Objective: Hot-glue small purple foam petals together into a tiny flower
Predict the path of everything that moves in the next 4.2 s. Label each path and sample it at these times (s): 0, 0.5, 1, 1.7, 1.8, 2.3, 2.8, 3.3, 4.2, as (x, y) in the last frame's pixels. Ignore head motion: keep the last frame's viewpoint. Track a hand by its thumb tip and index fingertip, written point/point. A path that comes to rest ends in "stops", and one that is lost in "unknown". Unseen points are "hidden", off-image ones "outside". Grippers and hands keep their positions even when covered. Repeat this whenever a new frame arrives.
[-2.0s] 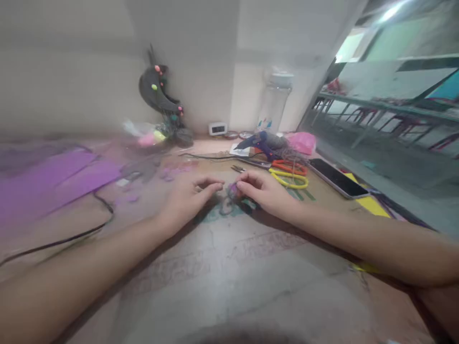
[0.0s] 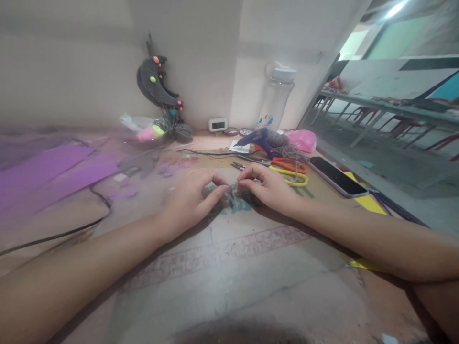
small purple foam piece with gray yarn: (235, 189) (232, 190) (231, 188) (229, 190) (228, 190) (236, 181) (239, 175) (261, 152) (318, 102)
left hand: (226, 188)/(225, 190) (221, 182)/(221, 185) (221, 183)/(222, 183) (222, 184)/(223, 184) (222, 184)/(222, 184) (232, 195)/(230, 176) (226, 191)/(227, 194) (213, 180)/(218, 182) (231, 209)/(234, 189)
right hand: (241, 183)/(241, 184) (239, 186)/(237, 188) (234, 188)/(227, 188) (233, 188)/(227, 187) (232, 192)/(225, 187) (238, 182)/(239, 183) (240, 175)/(241, 180) (263, 152)/(261, 158) (312, 105)/(313, 118)

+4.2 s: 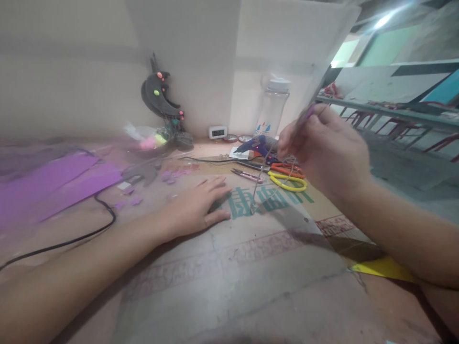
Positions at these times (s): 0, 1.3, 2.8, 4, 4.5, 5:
small purple foam piece with gray yarn: (309, 113) (252, 152) (237, 171) (236, 173) (235, 174) (232, 178)
left hand: (231, 215)/(234, 195) (281, 262)/(278, 231) (228, 177)/(228, 168) (218, 168)/(220, 185) (223, 177)/(224, 177) (223, 178)/(223, 179)
right hand: (304, 116)/(305, 127) (253, 145)/(252, 151) (242, 170)/(241, 173) (239, 171)/(240, 176) (238, 173)/(239, 176) (238, 177)/(236, 179)

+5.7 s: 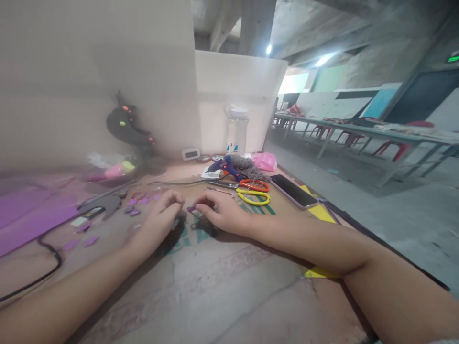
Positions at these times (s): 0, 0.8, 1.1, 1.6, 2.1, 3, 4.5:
small purple foam piece with gray yarn: (191, 209) (194, 203) (196, 200) stops
left hand: (180, 206)/(181, 205) (189, 195)/(195, 198) (192, 196)/(200, 197) (192, 198)/(194, 195) (193, 199)/(198, 209) (193, 200)/(196, 215) (200, 209)/(201, 203)
right hand: (196, 208)/(193, 207) (199, 202)/(197, 205) (201, 201)/(200, 202) (200, 198)/(203, 200) (203, 197)/(200, 199) (202, 196)/(200, 200) (201, 198)/(202, 203)

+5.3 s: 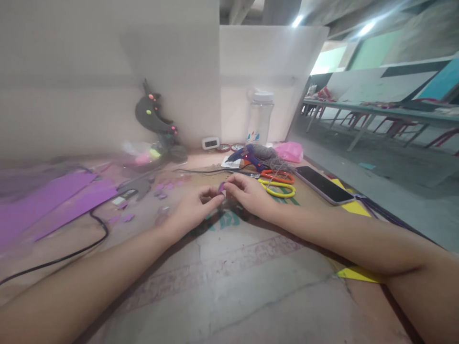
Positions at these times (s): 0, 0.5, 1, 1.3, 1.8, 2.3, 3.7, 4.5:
blue hot glue gun: (245, 154) (245, 154) (245, 154) (245, 154) (245, 154) (247, 154) (253, 188) (251, 193)
left hand: (224, 195)/(223, 200) (211, 189)/(218, 185) (220, 190)/(218, 198) (220, 189)/(220, 196) (222, 193)/(220, 203) (219, 190)/(216, 202) (215, 186)/(215, 195) (217, 185)/(215, 193)
right hand: (224, 184)/(224, 190) (226, 184)/(228, 193) (224, 187)/(227, 194) (223, 188)/(226, 195) (223, 190)/(225, 196) (256, 148)/(263, 155) (247, 197)/(249, 196) (246, 202)/(254, 200)

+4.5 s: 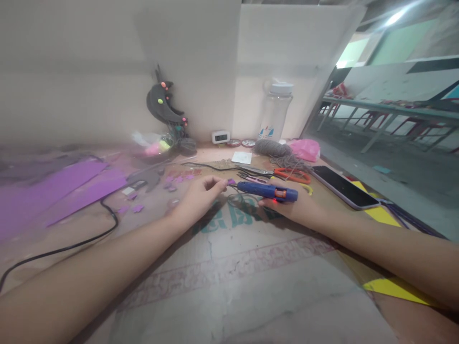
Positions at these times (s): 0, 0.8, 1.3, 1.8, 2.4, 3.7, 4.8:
blue hot glue gun: (268, 191) (267, 191) (268, 191) (268, 190) (268, 190) (283, 153) (264, 149)
right hand: (260, 201)/(268, 199) (261, 201)/(269, 199) (261, 200)/(269, 198) (260, 200)/(268, 198) (261, 200)/(267, 197) (275, 161)/(275, 158) (276, 133)/(285, 120)

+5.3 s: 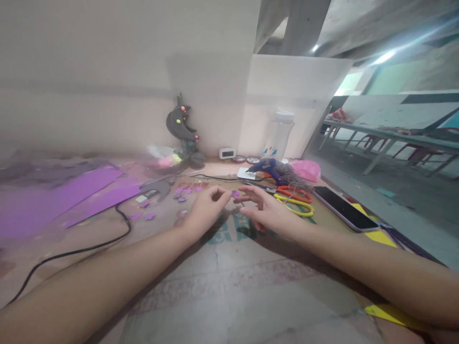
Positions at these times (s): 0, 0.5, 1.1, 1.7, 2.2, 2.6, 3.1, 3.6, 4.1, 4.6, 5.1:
left hand: (232, 192)/(230, 200) (233, 194)/(230, 202) (235, 198)/(230, 206) (235, 197)/(234, 206) (240, 206)/(236, 206) (240, 207)/(236, 208) (240, 207)/(236, 207) (234, 197)/(237, 199) (239, 202)/(236, 207) stops
right hand: (239, 210)/(237, 191) (245, 202)/(243, 192) (244, 198)/(245, 199) (242, 199)/(241, 204) stops

